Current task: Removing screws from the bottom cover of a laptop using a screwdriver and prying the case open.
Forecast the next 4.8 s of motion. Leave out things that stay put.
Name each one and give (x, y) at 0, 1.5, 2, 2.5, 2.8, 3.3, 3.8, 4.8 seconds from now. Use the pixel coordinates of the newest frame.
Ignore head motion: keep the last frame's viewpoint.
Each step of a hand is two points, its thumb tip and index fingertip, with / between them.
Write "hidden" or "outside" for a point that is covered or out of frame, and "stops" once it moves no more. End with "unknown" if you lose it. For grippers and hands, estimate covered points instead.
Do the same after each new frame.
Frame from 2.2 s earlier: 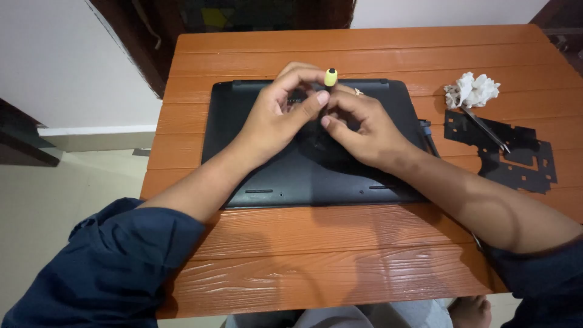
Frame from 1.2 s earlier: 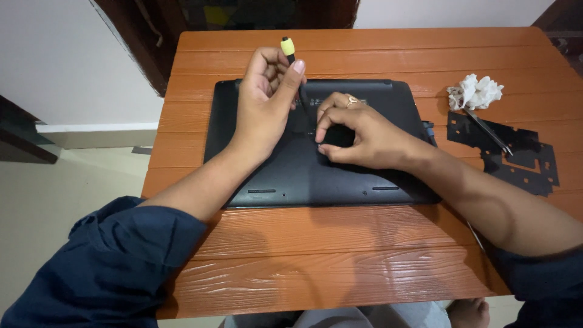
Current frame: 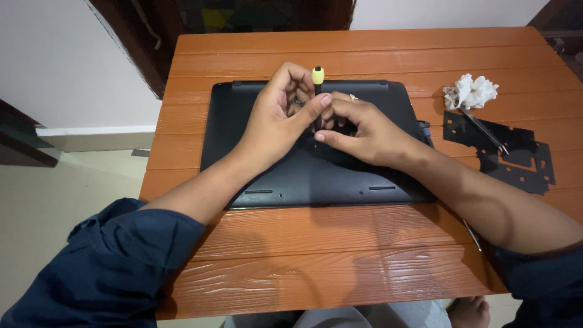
black screwdriver with yellow cap: (318, 98) (324, 101) (324, 101) (325, 102) (326, 102) (326, 102) (331, 101) (326, 104)
left hand: (327, 97)/(313, 92) (321, 95)/(335, 88) (321, 96)/(333, 87) (324, 97)/(332, 87) (326, 98)/(332, 88) (329, 105)/(326, 90) (329, 103)/(334, 89) (333, 109)/(324, 99)

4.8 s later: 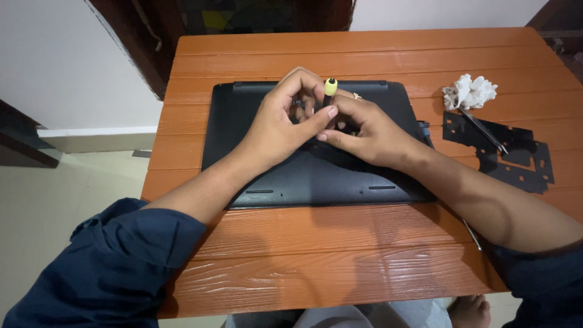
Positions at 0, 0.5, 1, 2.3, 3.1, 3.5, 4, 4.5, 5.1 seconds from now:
left hand: (332, 109)/(324, 100) (327, 103)/(327, 99) (327, 101)/(327, 96) (334, 107)/(323, 100) (335, 110)/(321, 104) (328, 104)/(329, 100) (326, 102)/(325, 102) (337, 113)/(325, 91) (307, 82)/(309, 77)

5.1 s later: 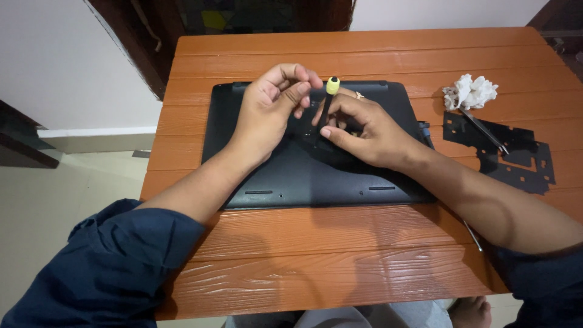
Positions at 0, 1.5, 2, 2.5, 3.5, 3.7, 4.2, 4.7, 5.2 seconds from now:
black screwdriver with yellow cap: (326, 108) (326, 108) (326, 108) (326, 108) (323, 111) (322, 108) (322, 108) (307, 95) (308, 98)
left hand: (307, 82)/(309, 77) (307, 132)/(303, 121) (313, 132)/(311, 75) (250, 92)/(288, 56) (335, 120)/(321, 112) (330, 112)/(327, 106) (329, 114)/(321, 110) (315, 93)/(302, 102) (315, 93)/(308, 106)
right hand: (320, 128)/(317, 124) (321, 127)/(319, 125) (321, 127)/(318, 124) (323, 127)/(317, 129) (318, 136)/(324, 129) (319, 134)/(324, 133) (325, 130)/(325, 131) (316, 150)/(312, 142) (314, 150)/(317, 145)

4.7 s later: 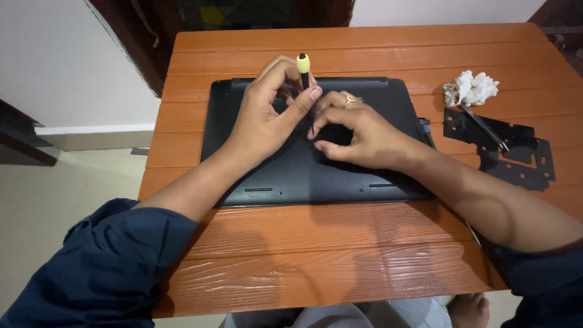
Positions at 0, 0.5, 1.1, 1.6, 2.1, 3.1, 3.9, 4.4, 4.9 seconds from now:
black screwdriver with yellow cap: (308, 89) (309, 93) (315, 100) (317, 102) (318, 103) (322, 103) (326, 103) (327, 102) (333, 106)
left hand: (316, 87)/(302, 97) (315, 88)/(308, 101) (324, 96)/(338, 91) (324, 99)/(339, 95) (325, 101)/(340, 103) (324, 109)/(338, 76) (325, 107)/(340, 85) (328, 108)/(342, 86) (330, 113)/(336, 86)
right hand: (316, 146)/(312, 138) (314, 145)/(317, 141) (319, 130)/(315, 128) (318, 132)/(319, 129) (318, 134)/(321, 129) (317, 127)/(320, 129) (314, 130)/(322, 129) (323, 134)/(332, 124) (316, 137)/(332, 127)

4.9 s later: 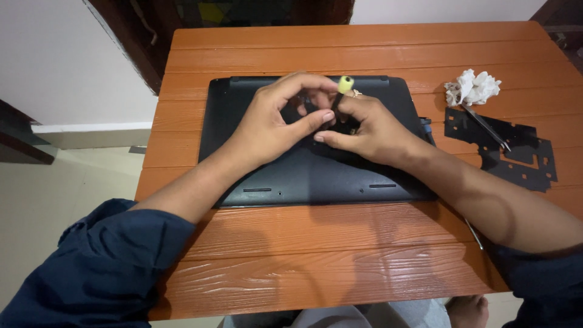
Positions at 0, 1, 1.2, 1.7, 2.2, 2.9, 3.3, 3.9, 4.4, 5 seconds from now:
black screwdriver with yellow cap: (334, 106) (324, 98) (323, 98) (323, 99) (312, 99) (291, 80) (297, 83) (350, 120) (498, 151) (467, 162)
left hand: (331, 113)/(337, 85) (328, 108)/(330, 102) (328, 107)/(325, 100) (327, 104)/(332, 102) (330, 106)/(310, 100) (309, 78)/(285, 83) (315, 85)/(298, 86) (382, 135)/(367, 124) (513, 164)/(527, 138) (468, 161)/(477, 155)
right hand: (316, 137)/(333, 126) (315, 131)/(318, 125) (320, 130)/(324, 127) (316, 131)/(321, 129) (316, 140)/(320, 129) (314, 145)/(312, 142) (373, 69)/(364, 71) (404, 152)/(387, 119) (478, 175)/(461, 168) (458, 186)/(449, 180)

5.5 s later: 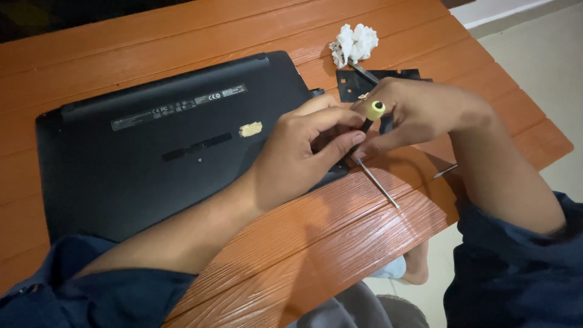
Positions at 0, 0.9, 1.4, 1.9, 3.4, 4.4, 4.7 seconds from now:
black screwdriver with yellow cap: (362, 133) (366, 143) (370, 145) (366, 146) (357, 150) (363, 145) (365, 142)
left hand: (359, 135)/(366, 126) (365, 148)/(377, 133) (371, 151)/(374, 141) (374, 157)/(362, 151) (372, 167)/(342, 154) (362, 151)/(382, 146) (368, 153)/(372, 143)
right hand: (361, 157)/(353, 154) (358, 164)/(350, 158) (383, 174)/(353, 125) (393, 156)/(376, 129) (381, 143)/(367, 129) (390, 135)/(365, 137) (392, 125)/(361, 130)

